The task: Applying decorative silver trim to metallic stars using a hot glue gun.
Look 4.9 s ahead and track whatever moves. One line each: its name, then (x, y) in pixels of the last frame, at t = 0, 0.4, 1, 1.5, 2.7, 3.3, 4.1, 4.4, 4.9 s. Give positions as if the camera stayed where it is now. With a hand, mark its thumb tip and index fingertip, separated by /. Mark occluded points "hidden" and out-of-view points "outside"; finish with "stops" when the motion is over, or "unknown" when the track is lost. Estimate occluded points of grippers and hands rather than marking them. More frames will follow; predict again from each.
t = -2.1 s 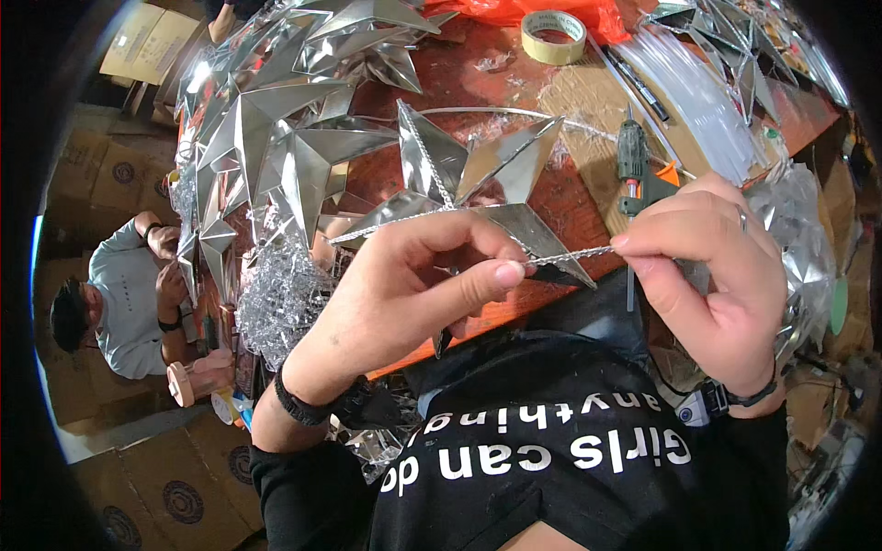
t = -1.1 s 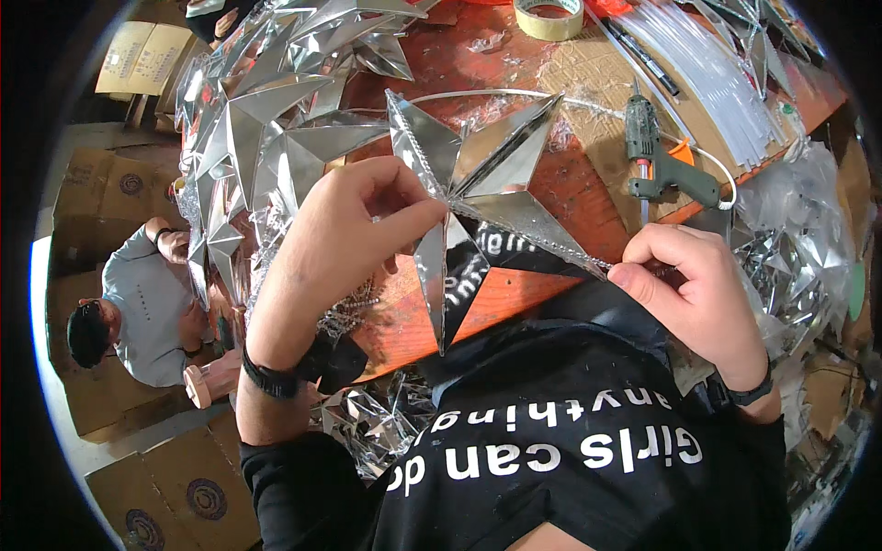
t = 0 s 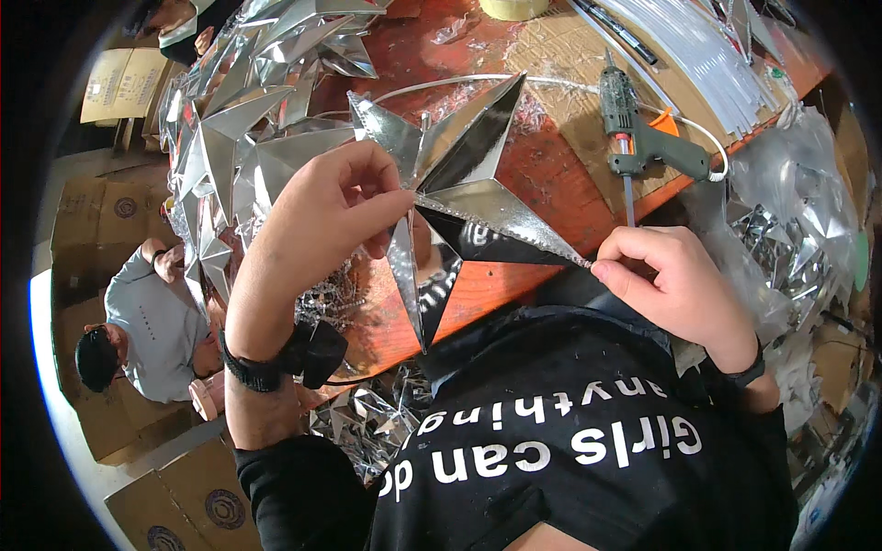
short silver trim strand: (503, 230) (505, 232) (499, 230) (483, 189) (491, 132) stops
long silver trim strand: hidden hidden hidden hidden hidden hidden (63, 350) hidden outside
left hand: (408, 201)/(388, 200) (407, 199)/(386, 201) (393, 194)/(389, 182) (270, 242)/(292, 241) (361, 337)/(338, 318) (279, 309)/(267, 308) unknown
right hand: (603, 269)/(614, 268) (602, 275)/(615, 275) (606, 254)/(603, 228) (564, 208)/(525, 125) (535, 371)/(508, 377) (548, 366)/(521, 373) (338, 438)/(169, 320) unknown

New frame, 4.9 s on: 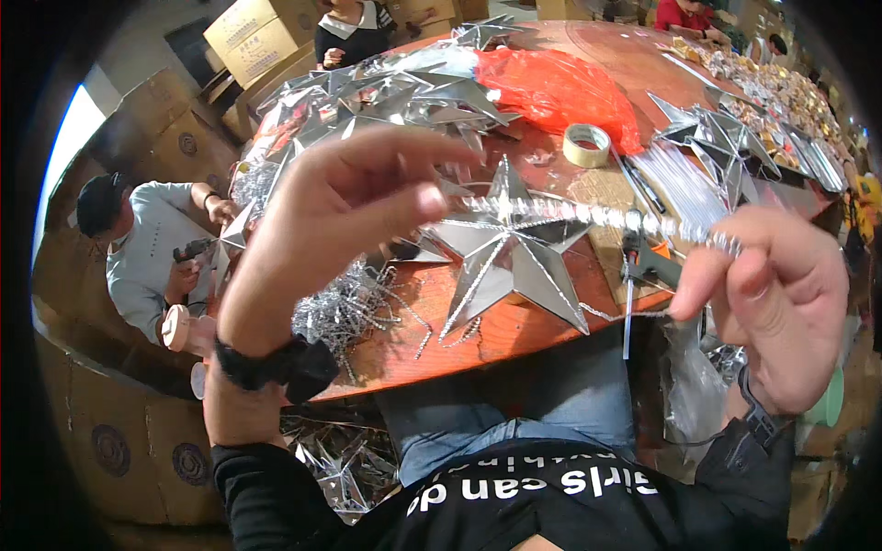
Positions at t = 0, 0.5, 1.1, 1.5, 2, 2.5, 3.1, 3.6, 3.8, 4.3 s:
long silver trim strand: (593, 216) (659, 355) (610, 331) (564, 313) (562, 297) (552, 293) stops
left hand: (456, 194)/(460, 166) (547, 334)/(559, 316) (515, 319)/(502, 318) (496, 293)/(509, 275) (505, 252)/(512, 230) (491, 234)/(497, 217) (500, 237)/(497, 206) (500, 231)/(489, 189) stops
right hand: (771, 245)/(706, 275) (782, 417)/(782, 409) (748, 322)/(730, 354) (619, 339)/(623, 333) (613, 335)/(619, 339) (607, 353)/(613, 353) (607, 355)/(615, 354) (606, 356)/(615, 358) (605, 359)/(613, 360) (600, 363)/(605, 368)

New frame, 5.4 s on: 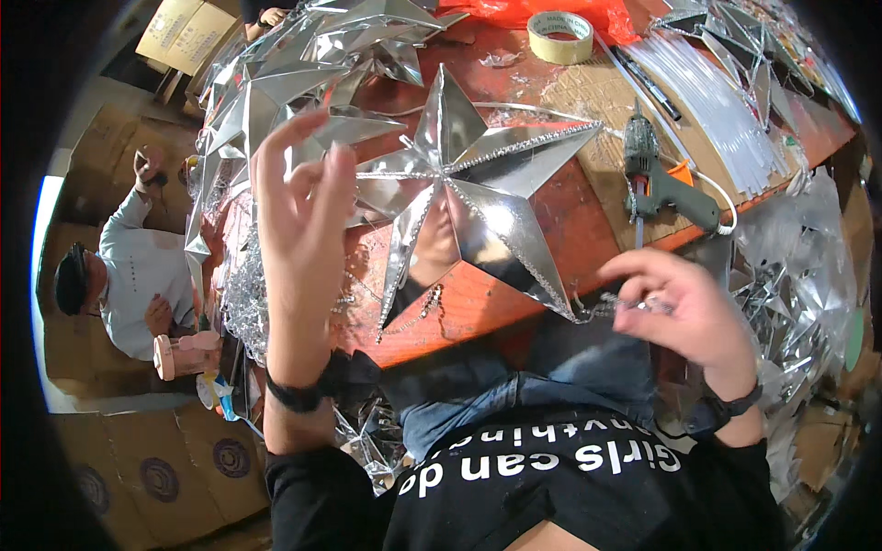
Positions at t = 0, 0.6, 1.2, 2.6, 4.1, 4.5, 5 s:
silver star with trim: (441, 174) (426, 179) (434, 196) (436, 189) (428, 188) (438, 191) (436, 194)
short silver trim strand: (521, 145) (410, 128) (458, 127) (461, 127) (466, 129) (478, 128) (479, 131)
long silver trim strand: (606, 306) (641, 311) hidden (509, 278) (522, 218) (532, 223) (527, 226)
left hand: (368, 160)/(346, 124) (347, 223)/(352, 172) (402, 285)/(409, 128) (452, 275)/(448, 264) (404, 232)/(419, 191) (420, 249)/(430, 202) (419, 251)/(431, 202)
right hand: (628, 316)/(619, 278) (801, 267)/(775, 217) unknown

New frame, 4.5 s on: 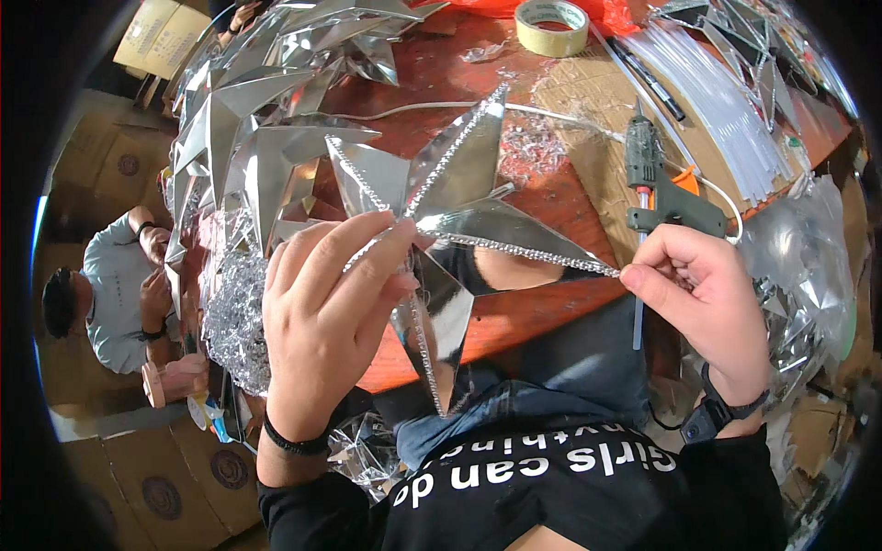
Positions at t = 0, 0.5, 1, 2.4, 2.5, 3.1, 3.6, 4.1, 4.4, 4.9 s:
short silver trim strand: (456, 147) (458, 148) (456, 149) (456, 149) (456, 148) (448, 151) (450, 149) (447, 152) (450, 147) (430, 152)
long silver trim strand: (521, 251) (515, 252) (514, 252) (510, 247) (511, 249) (486, 241) (489, 238) (463, 234) (466, 233) (450, 231)
left hand: (398, 281)/(405, 231) (397, 282)/(406, 231) (400, 282)/(409, 231) (406, 278)/(406, 234) (405, 278)/(406, 234) (408, 279)/(409, 231) (409, 282)/(413, 233) (403, 279)/(415, 234) (416, 278)/(416, 229) (412, 277)/(412, 234)
right hand: (632, 272)/(643, 283) (619, 279)/(627, 284) (619, 279)/(620, 280) (615, 265)/(593, 264) (612, 264)/(594, 265) (564, 255)/(541, 190) (555, 242)/(537, 216) (504, 235)/(506, 180) (502, 236)/(501, 174) (523, 278)/(483, 228)

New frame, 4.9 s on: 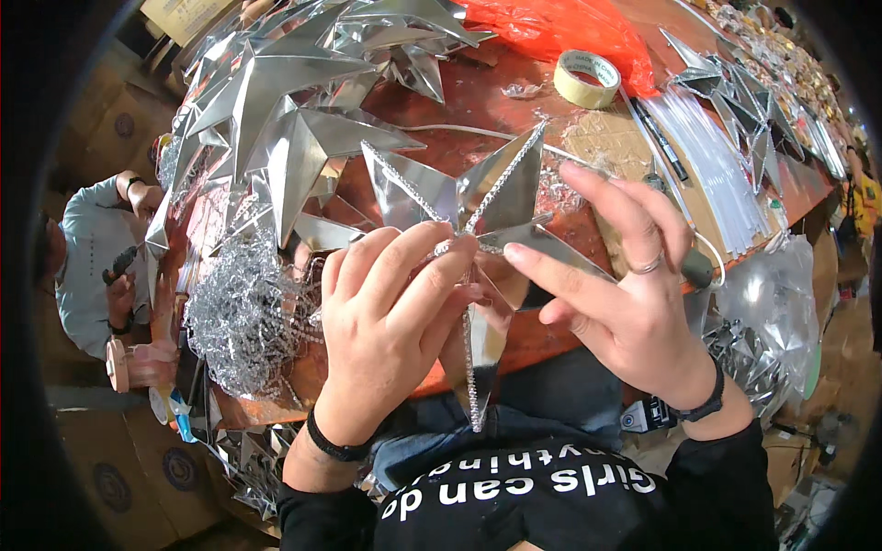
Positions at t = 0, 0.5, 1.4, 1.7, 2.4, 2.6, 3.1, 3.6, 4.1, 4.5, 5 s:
silver star with trim: (469, 238) (469, 232) (462, 234) (452, 235) (731, 43) (740, 79) stops
short silver trim strand: (504, 175) (506, 171) (490, 168) (486, 173) hidden hidden hidden hidden hidden hidden hidden
long silver trim strand: (496, 251) (493, 245) (533, 252) (510, 247) hidden hidden hidden hidden hidden hidden hidden
plain silver star: hidden hidden hidden hidden hidden hidden hidden hidden hidden (762, 365) (775, 382)
left hand: (446, 291)/(459, 248) (461, 289)/(449, 238) (442, 295)/(386, 275) (186, 359)/(196, 352) (221, 343)/(219, 340) (242, 346)/(245, 354) (266, 316)/(276, 321) (248, 324)/(247, 297) (273, 354)/(278, 335) (295, 340)/(308, 349) (364, 327)/(365, 317)
right hand: (555, 301)/(532, 252) (549, 274)/(519, 248) (555, 287)/(572, 197) (553, 294)/(558, 251) (714, 76)/(719, 87) (751, 78)/(743, 94) (761, 318)/(755, 335) (710, 327)/(738, 309) (719, 350)/(739, 333) (740, 390)/(762, 363) (757, 405)/(772, 379)

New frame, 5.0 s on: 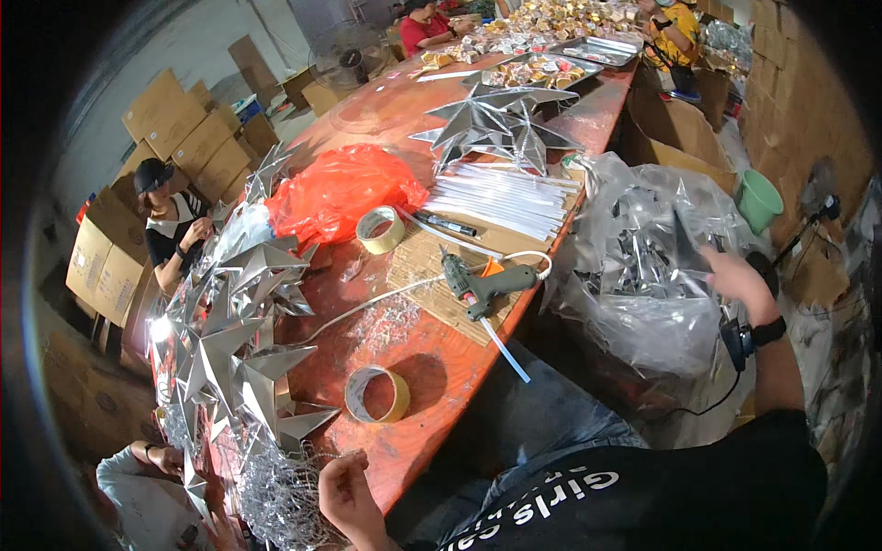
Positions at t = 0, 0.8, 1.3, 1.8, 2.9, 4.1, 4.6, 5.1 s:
plain silver star: (693, 256) (352, 366) (355, 389) stops
left hand: (351, 466)/(346, 459) (330, 513)/(328, 500) (462, 479)/(456, 475) unknown
right hand: (709, 283)/(701, 254) (438, 342)/(382, 342) (472, 364)/(409, 356) (485, 329)/(460, 282) (495, 308)/(485, 258) (504, 307)/(491, 256) (505, 309)/(494, 257) (524, 369)/(510, 350)

